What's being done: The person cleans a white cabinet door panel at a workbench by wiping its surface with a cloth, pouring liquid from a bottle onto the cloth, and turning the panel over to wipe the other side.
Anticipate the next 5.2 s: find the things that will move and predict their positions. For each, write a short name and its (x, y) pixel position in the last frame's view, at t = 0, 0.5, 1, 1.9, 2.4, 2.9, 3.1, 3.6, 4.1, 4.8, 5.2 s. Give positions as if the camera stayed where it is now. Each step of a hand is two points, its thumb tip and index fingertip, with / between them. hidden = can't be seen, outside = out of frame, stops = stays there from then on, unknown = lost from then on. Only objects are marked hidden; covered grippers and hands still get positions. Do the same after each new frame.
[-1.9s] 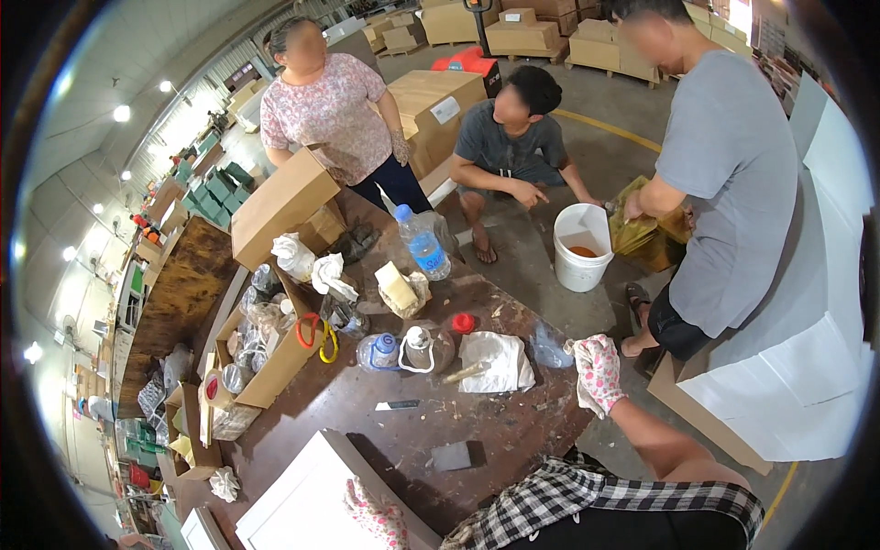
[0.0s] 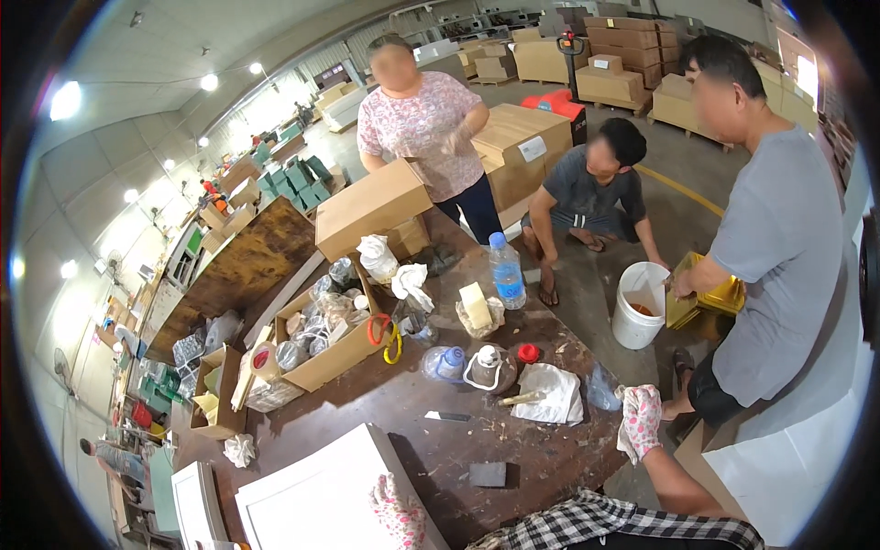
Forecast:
white wiping cloth: (628, 430) (630, 428) (627, 428) (695, 325) (621, 399) (558, 444) (541, 459) (528, 465) stops
left hand: (409, 503)/(385, 477) (412, 502)/(390, 476) (416, 506)/(390, 476) (393, 517)/(382, 501) (403, 508)/(382, 481) stops
right hand: (626, 399)/(631, 395) (628, 397)/(631, 393) (626, 398)/(628, 393) (700, 306)/(687, 310) (765, 305)/(767, 335) (554, 436)/(516, 440) (531, 451)/(496, 453) (515, 448)/(477, 459) (517, 451)/(479, 460) (513, 447)/(477, 459) (509, 448)/(476, 457)

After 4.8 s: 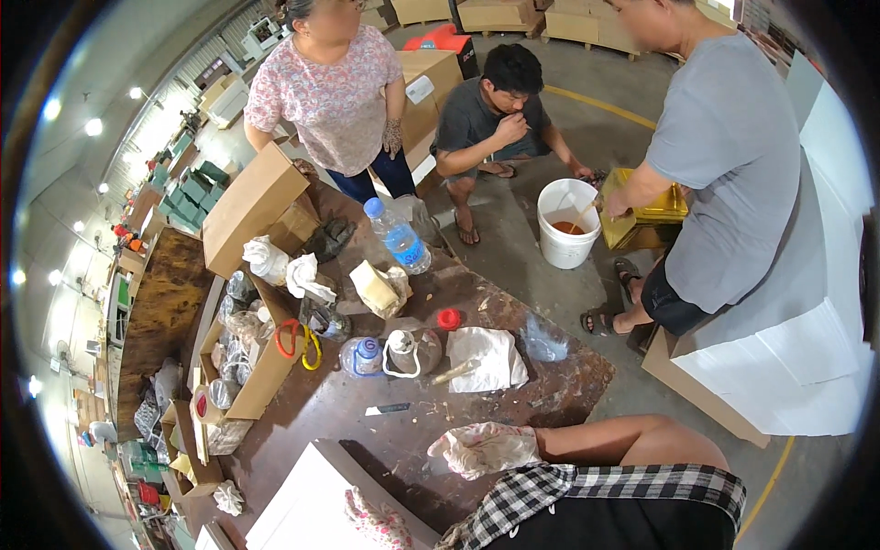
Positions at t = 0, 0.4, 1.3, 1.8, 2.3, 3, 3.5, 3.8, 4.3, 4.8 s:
white wiping cloth: (485, 447) (485, 447) (488, 446) (488, 446) (486, 448) (485, 449) (484, 451) (486, 451) (589, 348) hidden
left hand: (382, 510)/(353, 491) (381, 507)/(350, 491) (385, 510)/(354, 491) (386, 504)/(357, 488) (385, 507)/(355, 489) (384, 503)/(353, 487) (386, 505)/(355, 489) (386, 508)/(353, 493) (376, 510)/(354, 495) (363, 506)/(349, 487)
right hand: (461, 433)/(429, 452) (458, 433)/(428, 450) (459, 431)/(429, 448) (459, 430)/(430, 447) (455, 430)/(428, 446) (454, 433)/(431, 448) (454, 437)/(430, 449) (454, 436)/(430, 450) (553, 299)/(526, 311) (514, 154)/(517, 146)

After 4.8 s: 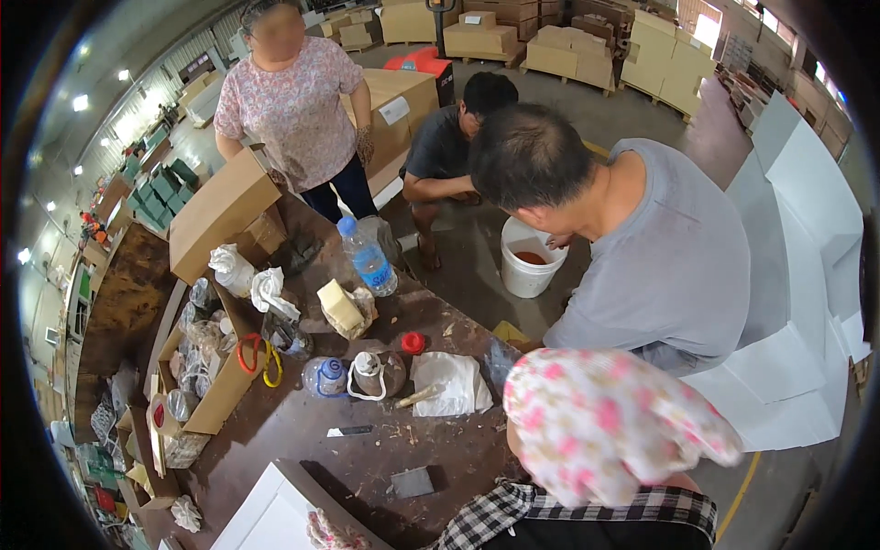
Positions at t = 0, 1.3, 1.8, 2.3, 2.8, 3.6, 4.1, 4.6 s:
white wiping cloth: hidden hidden hidden (438, 479) (441, 482) (437, 505) (454, 529) (467, 532)
left hand: (324, 534)/(308, 515) (346, 536)/(315, 522) (351, 531)/(320, 514) (350, 539)/(318, 517) (350, 539)/(318, 517) (351, 528)/(316, 513) (342, 522)/(306, 510) (339, 518)/(305, 507)
right hand: (474, 186)/(477, 178) (420, 348)/(402, 350) (463, 279)/(452, 281) (419, 460)/(382, 477) (416, 471)/(381, 481) (407, 500)/(382, 509) (425, 522)/(396, 527) (436, 518)/(407, 520)

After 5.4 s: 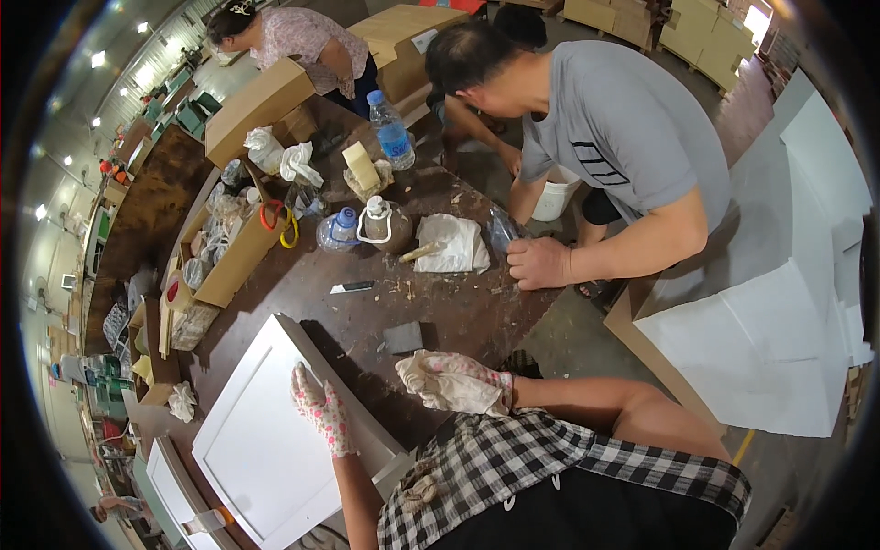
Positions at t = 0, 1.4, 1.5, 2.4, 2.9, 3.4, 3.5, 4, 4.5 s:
white wiping cloth: (451, 388) (443, 353) stops
right hand: (426, 361)/(402, 366) (415, 327)/(395, 336) (415, 329)/(395, 338) (423, 327)/(402, 333) (420, 324)/(404, 331) (421, 330)/(402, 335) (420, 327)/(404, 334) stops

